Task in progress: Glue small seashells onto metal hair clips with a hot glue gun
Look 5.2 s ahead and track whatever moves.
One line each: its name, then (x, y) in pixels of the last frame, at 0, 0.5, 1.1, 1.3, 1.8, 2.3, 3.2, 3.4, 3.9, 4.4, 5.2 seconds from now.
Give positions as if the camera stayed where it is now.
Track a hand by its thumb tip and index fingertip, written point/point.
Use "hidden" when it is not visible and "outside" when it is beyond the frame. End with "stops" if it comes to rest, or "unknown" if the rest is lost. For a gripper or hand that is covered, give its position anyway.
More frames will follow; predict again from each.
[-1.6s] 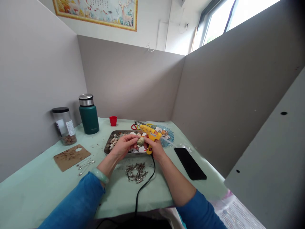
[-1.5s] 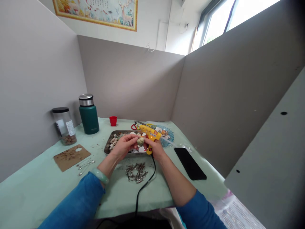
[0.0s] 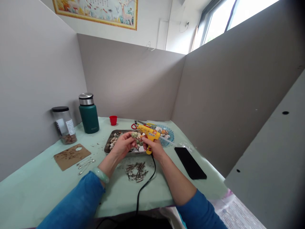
left hand: (137, 137)/(137, 135) (139, 140)/(140, 134) (139, 139)/(141, 134) (138, 138)/(141, 134) (138, 136)/(139, 132) (139, 138)/(139, 134) (141, 140)/(140, 134) stops

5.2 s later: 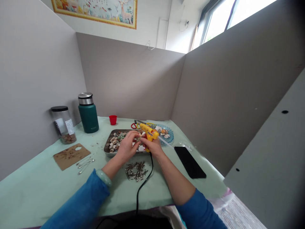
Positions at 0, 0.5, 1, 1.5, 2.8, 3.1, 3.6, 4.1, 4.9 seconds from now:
yellow hot glue gun: (150, 132) (150, 132) (144, 130) (137, 140) (140, 141) stops
hair clip with greenish seashells: (139, 139) (139, 136) (131, 132) (130, 131) (139, 133) (138, 136) stops
left hand: (140, 141)/(141, 138) (138, 135)/(138, 134) (128, 129)/(129, 130) (129, 129)/(129, 128) (138, 138)/(138, 130) (139, 139)/(139, 133) (140, 137)/(139, 134) (138, 137)/(137, 134) (138, 135)/(137, 135)
right hand: (140, 138)/(143, 137) (141, 136)/(144, 136) (138, 134)/(141, 132) (138, 144)/(141, 138) (142, 135)/(141, 137) (141, 137)/(139, 138) (140, 139)/(139, 134) stops

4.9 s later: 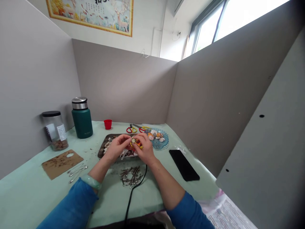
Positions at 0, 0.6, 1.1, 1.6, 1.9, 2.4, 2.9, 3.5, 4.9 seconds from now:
hair clip with greenish seashells: (133, 141) (162, 136) (162, 139) hidden hidden hidden hidden hidden hidden
right hand: (135, 143)/(133, 138) (161, 137)/(162, 135) (168, 136)/(168, 135) (157, 132)/(154, 131) (144, 140)/(141, 140) (144, 140)/(141, 139) (144, 140)/(141, 139) (144, 139)/(141, 138) (134, 147)/(136, 141)

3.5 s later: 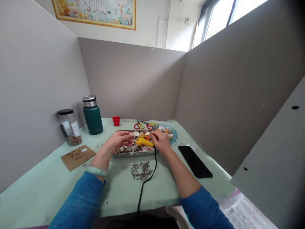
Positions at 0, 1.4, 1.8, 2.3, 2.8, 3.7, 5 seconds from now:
yellow hot glue gun: (143, 142) (142, 141) (142, 142) (150, 126) (157, 131) (149, 135) (147, 141)
small pale seashell: hidden hidden hidden hidden hidden (128, 146) (134, 136)
left hand: (134, 136)/(134, 135) (138, 136)/(135, 135) (130, 132)/(128, 130) (132, 138)/(130, 135) (133, 140)/(133, 138) (128, 152)/(130, 149) (133, 137)/(136, 134)
right hand: (152, 135)/(149, 134) (143, 143)/(145, 137) (145, 146)/(145, 139) (152, 131)/(152, 130) (156, 127)/(151, 130) (148, 140)/(150, 135) (149, 139)/(151, 137)

